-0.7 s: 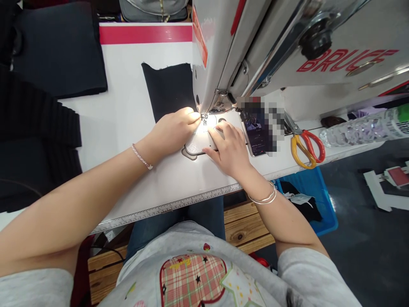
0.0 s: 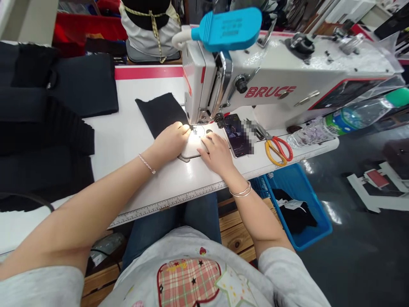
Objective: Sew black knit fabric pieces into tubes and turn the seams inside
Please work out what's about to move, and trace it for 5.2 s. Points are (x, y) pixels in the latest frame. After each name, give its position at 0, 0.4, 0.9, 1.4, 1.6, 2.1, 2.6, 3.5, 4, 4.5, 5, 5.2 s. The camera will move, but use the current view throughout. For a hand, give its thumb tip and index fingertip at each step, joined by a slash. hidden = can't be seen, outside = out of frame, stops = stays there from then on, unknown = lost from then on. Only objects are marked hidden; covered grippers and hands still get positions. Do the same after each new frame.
black knit fabric piece: (163, 114) (151, 133) (148, 143) (139, 149) (139, 149) (139, 149) (139, 149) (134, 153) (133, 154) (140, 164) (161, 170) (163, 172)
small black thread snips: (257, 132) (257, 132) (257, 132) (257, 132) (256, 130) (258, 127) (260, 129) (183, 156) (173, 157) (257, 135) (263, 146) (263, 146)
left hand: (184, 139)/(187, 140) (181, 146)/(185, 147) (187, 151)/(187, 153) (187, 119)/(200, 100) (192, 106)/(210, 89) (207, 92)/(211, 101) (195, 117)/(196, 119) (179, 158)/(182, 144) (179, 158)/(181, 144) (181, 181)/(188, 169) (146, 160)/(141, 144) (145, 161)/(142, 145)
right hand: (198, 148)/(200, 141) (202, 147)/(201, 143) (203, 147)/(202, 144) (239, 138)/(234, 133) (258, 135)/(256, 130) (261, 131)/(257, 131) (258, 125)/(254, 125) (194, 143)/(196, 152) (192, 143)/(193, 153) (258, 133)/(258, 135) (252, 142)/(250, 141) (214, 182)/(213, 180)

